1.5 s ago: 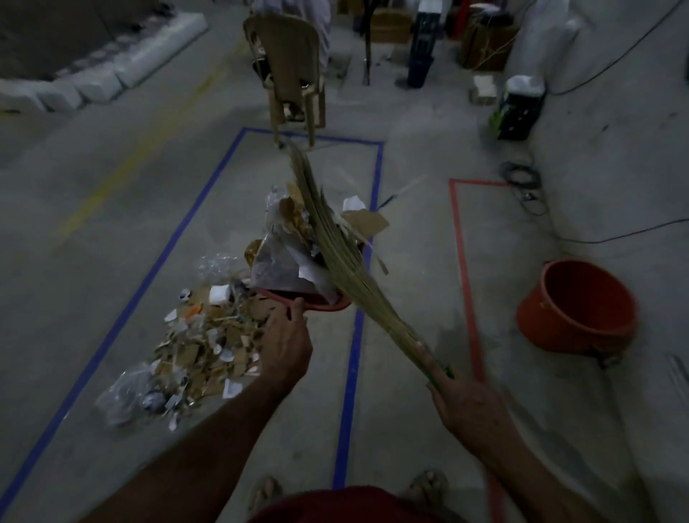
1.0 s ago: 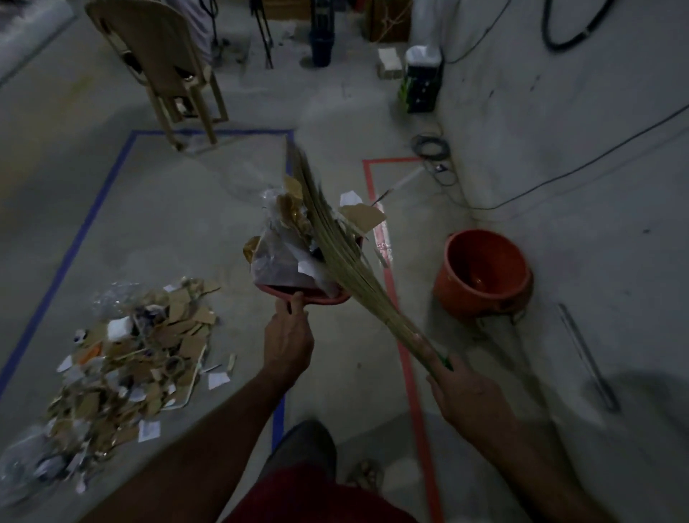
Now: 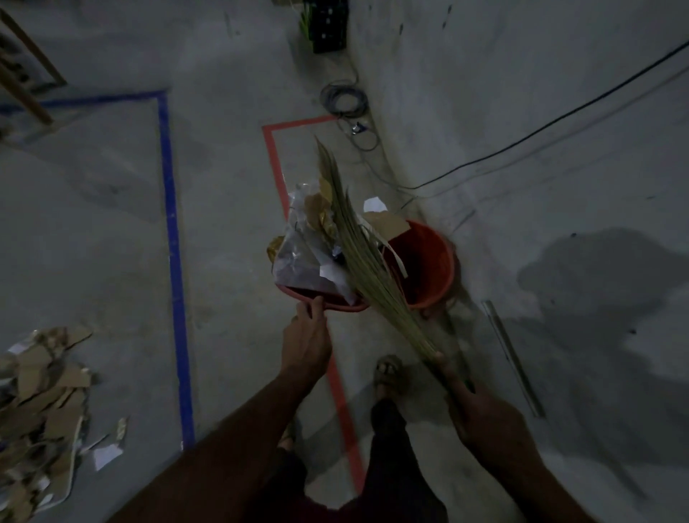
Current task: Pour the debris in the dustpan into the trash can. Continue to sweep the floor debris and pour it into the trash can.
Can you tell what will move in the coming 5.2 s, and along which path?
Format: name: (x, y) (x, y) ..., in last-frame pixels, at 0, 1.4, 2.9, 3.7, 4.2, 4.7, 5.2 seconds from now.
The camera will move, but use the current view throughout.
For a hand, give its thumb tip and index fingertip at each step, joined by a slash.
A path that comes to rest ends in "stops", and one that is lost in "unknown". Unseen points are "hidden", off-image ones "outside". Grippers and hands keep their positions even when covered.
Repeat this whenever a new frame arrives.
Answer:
red plastic dustpan: (321, 278) (402, 259) (344, 274) outside outside outside outside
grass broom with green handle: (385, 293) (474, 281) (432, 282) outside outside outside outside
bunch of plastic sheet and cardboard scraps: (323, 243) (412, 243) hidden hidden hidden hidden hidden
left hand: (325, 320)/(318, 302) (407, 282)/(404, 270) (346, 338)/(337, 314) outside outside outside outside
right hand: (449, 417)/(441, 358) (521, 339)/(514, 322) (480, 362)/(480, 319) outside/(156, 513) outside outside outside

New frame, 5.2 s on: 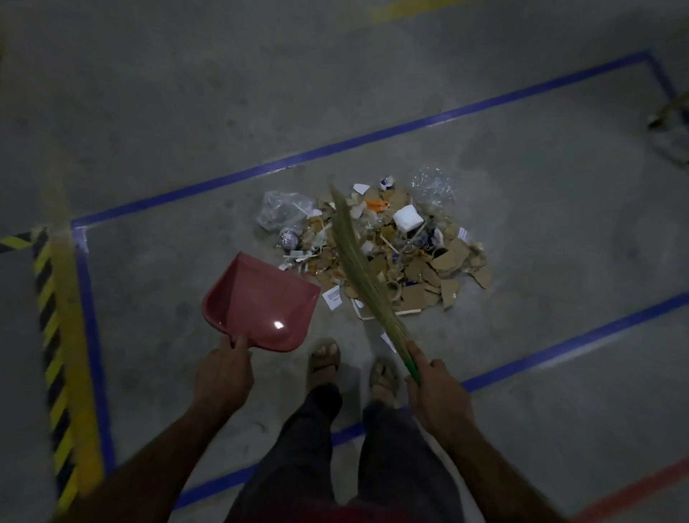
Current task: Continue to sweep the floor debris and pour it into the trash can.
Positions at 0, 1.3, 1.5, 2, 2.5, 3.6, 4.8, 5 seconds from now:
red plastic dustpan: (262, 304) (247, 257) (253, 256) (268, 249) (266, 257) (215, 334) outside outside
grass broom with green handle: (372, 293) (311, 219) (309, 209) (307, 234) (307, 259) (267, 414) outside outside
crumpled clear plastic bag and scraps: (284, 213) (284, 213) (284, 213) (275, 226) (271, 239) (260, 237) outside outside
left hand: (243, 365)/(243, 347) (233, 284)/(235, 271) (242, 272)/(244, 263) (255, 266)/(256, 259) (260, 280)/(261, 272) (196, 394)/(201, 365) outside outside
right hand: (405, 373)/(414, 333) (342, 265)/(328, 241) (342, 247)/(327, 226) (351, 266)/(333, 251) (352, 319)/(342, 295) outside outside outside

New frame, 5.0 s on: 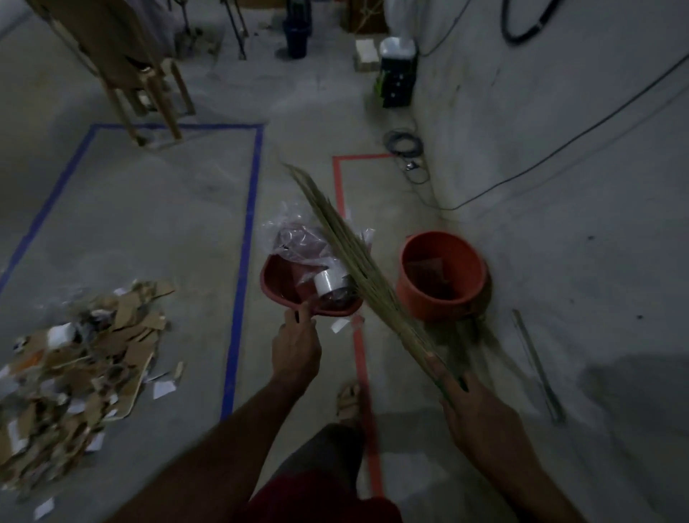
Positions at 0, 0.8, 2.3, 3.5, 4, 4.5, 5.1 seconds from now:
red plastic dustpan: (309, 280) (441, 219) (411, 255) outside outside outside outside
grass broom with green handle: (377, 291) (497, 224) (469, 242) (99, 376) outside outside outside
crumpled clear plastic bag and scraps: (307, 242) (445, 185) (487, 234) hidden hidden hidden hidden
left hand: (314, 324)/(308, 306) (447, 250)/(443, 237) (419, 292)/(409, 284) outside outside outside outside
right hand: (440, 406)/(434, 351) (552, 303)/(543, 265) (531, 304)/(518, 274) (231, 370)/(193, 346) (89, 339)/(55, 317) outside (26, 394)/(11, 379)

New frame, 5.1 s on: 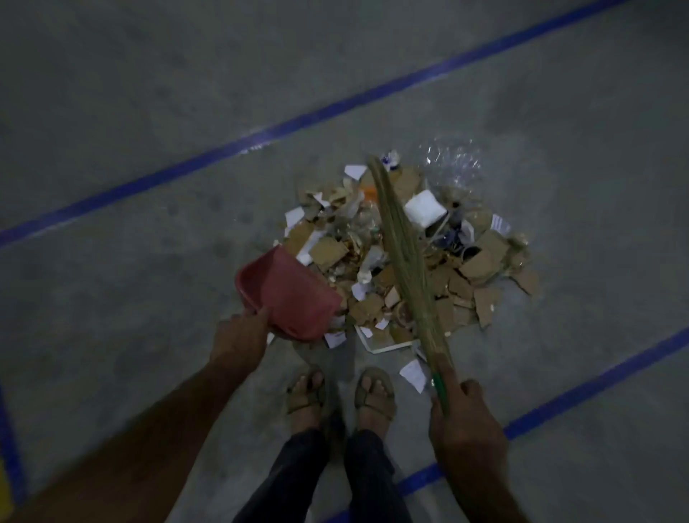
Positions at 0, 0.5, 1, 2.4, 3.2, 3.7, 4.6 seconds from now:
red plastic dustpan: (287, 294) (312, 264) (321, 282) (363, 301) hidden hidden hidden
grass broom with green handle: (413, 280) (410, 241) (359, 298) (585, 460) hidden hidden hidden
bunch of crinkled wrappers and tape scraps: hidden (364, 229) (343, 255) (332, 237) (145, 520) hidden outside
left hand: (268, 326)/(266, 313) (291, 284)/(289, 272) (305, 308)/(308, 293) (323, 446)/(324, 378) unknown
right hand: (435, 398)/(443, 350) (453, 319)/(445, 284) (411, 382)/(407, 356) outside unknown

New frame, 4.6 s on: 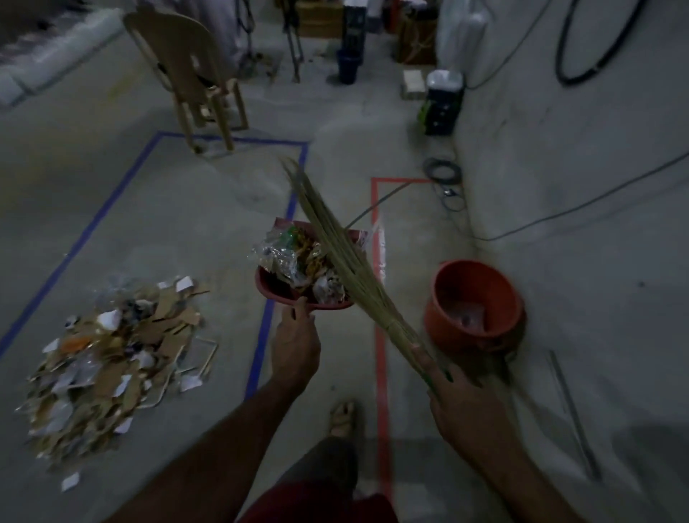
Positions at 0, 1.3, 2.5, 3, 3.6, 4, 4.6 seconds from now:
red plastic dustpan: (308, 270) (465, 282) (469, 292) (444, 278) (279, 334) (175, 457) (68, 448)
grass broom with green handle: (366, 286) (501, 311) (537, 308) (507, 251) (339, 269) (233, 329) (148, 299)
bunch of crinkled wrappers and tape scraps: (301, 262) (463, 291) (465, 306) (465, 306) (465, 306) hidden hidden
left hand: (311, 317)/(304, 301) (475, 300)/(469, 296) (469, 313)/(462, 300) (446, 325)/(439, 312) (313, 402)/(299, 385) (240, 517)/(219, 504) (109, 485)/(95, 486)
right hand: (433, 409)/(421, 361) (536, 337)/(533, 341) (578, 359)/(570, 339) (556, 314)/(550, 280) (412, 324)/(398, 286) (325, 349)/(300, 318) (221, 319)/(203, 296)

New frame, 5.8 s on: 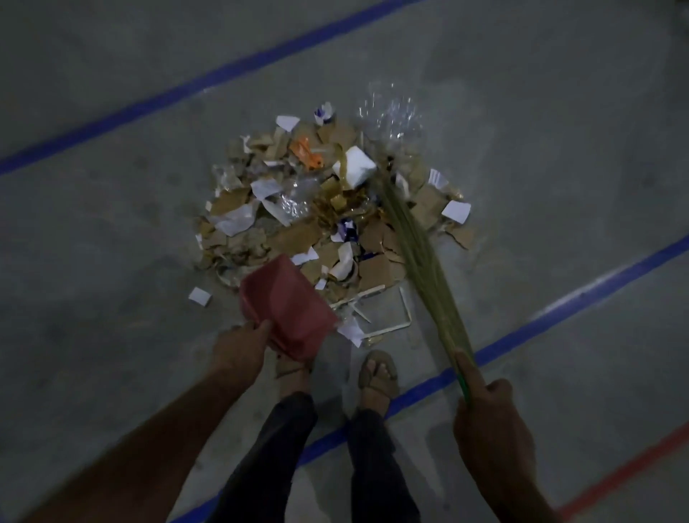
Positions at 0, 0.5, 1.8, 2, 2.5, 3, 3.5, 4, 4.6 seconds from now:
red plastic dustpan: (287, 308) (329, 279) (369, 284) (365, 284) (377, 293) outside hidden hidden hidden
grass broom with green handle: (428, 278) (399, 275) (410, 296) (412, 311) (496, 384) hidden hidden hidden hidden
bunch of cardboard pieces and tape core: (375, 257) (375, 257) (419, 287) (433, 291) (514, 330) hidden hidden hidden hidden
left hand: (254, 365)/(261, 343) (299, 308)/(302, 296) (349, 315)/(353, 298) (351, 323)/(352, 302) (360, 388)/(351, 354) outside unknown
right hand: (469, 400)/(467, 348) (462, 360)/(445, 328) (455, 395)/(453, 362) (455, 433)/(460, 392) outside unknown

